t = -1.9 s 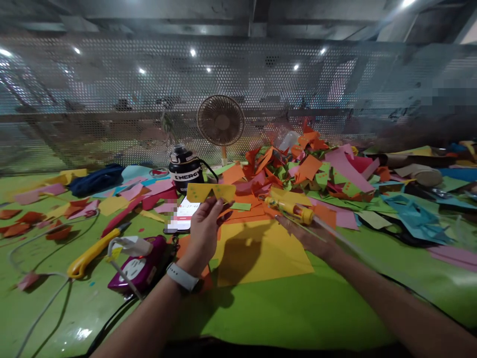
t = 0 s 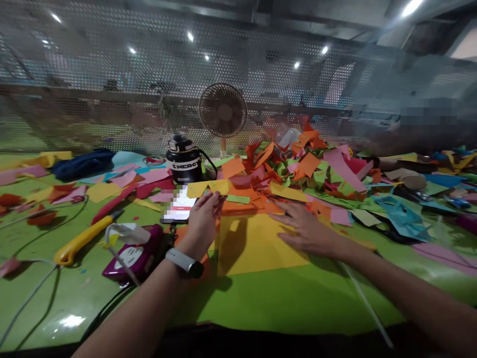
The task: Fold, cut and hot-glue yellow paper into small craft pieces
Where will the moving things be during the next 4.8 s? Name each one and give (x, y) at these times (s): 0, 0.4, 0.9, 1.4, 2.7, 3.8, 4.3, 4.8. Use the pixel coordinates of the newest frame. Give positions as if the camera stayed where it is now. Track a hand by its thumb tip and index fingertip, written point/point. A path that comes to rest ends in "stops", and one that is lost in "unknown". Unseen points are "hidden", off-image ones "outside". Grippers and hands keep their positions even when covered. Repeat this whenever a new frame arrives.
small yellow paper rectangle: (208, 188) (210, 191) (208, 190) (207, 189) (216, 192) (226, 195) (228, 195) (232, 196)
small green paper strip: (238, 199) (238, 199) (238, 199) (237, 186) (242, 192) hidden hidden (242, 197)
left hand: (222, 192)/(214, 194) (221, 194)/(217, 196) (221, 194)/(215, 195) (220, 192)/(215, 194) (226, 198)/(223, 198) (242, 203)/(241, 202) (243, 204)/(241, 202) (248, 205)/(245, 207)
right hand: (282, 234)/(272, 216) (240, 225)/(242, 213) (232, 223)/(229, 215) (242, 209)/(236, 203) (262, 188)/(252, 195) (239, 218)/(236, 195) (238, 219)/(236, 196) (251, 198)/(245, 187)

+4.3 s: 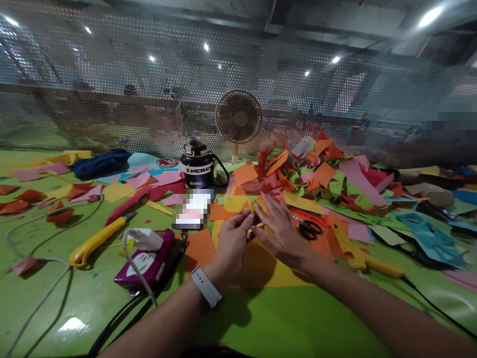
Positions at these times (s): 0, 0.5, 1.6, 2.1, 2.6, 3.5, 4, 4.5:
small green paper strip: hidden (259, 207) (265, 210) stops
left hand: (258, 214)/(256, 211) (264, 216)/(260, 217) (267, 220)/(262, 220) stops
right hand: (253, 230)/(250, 205) (267, 209)/(260, 196) (268, 212)/(262, 197) (269, 212)/(263, 197) (268, 214)/(263, 198) stops

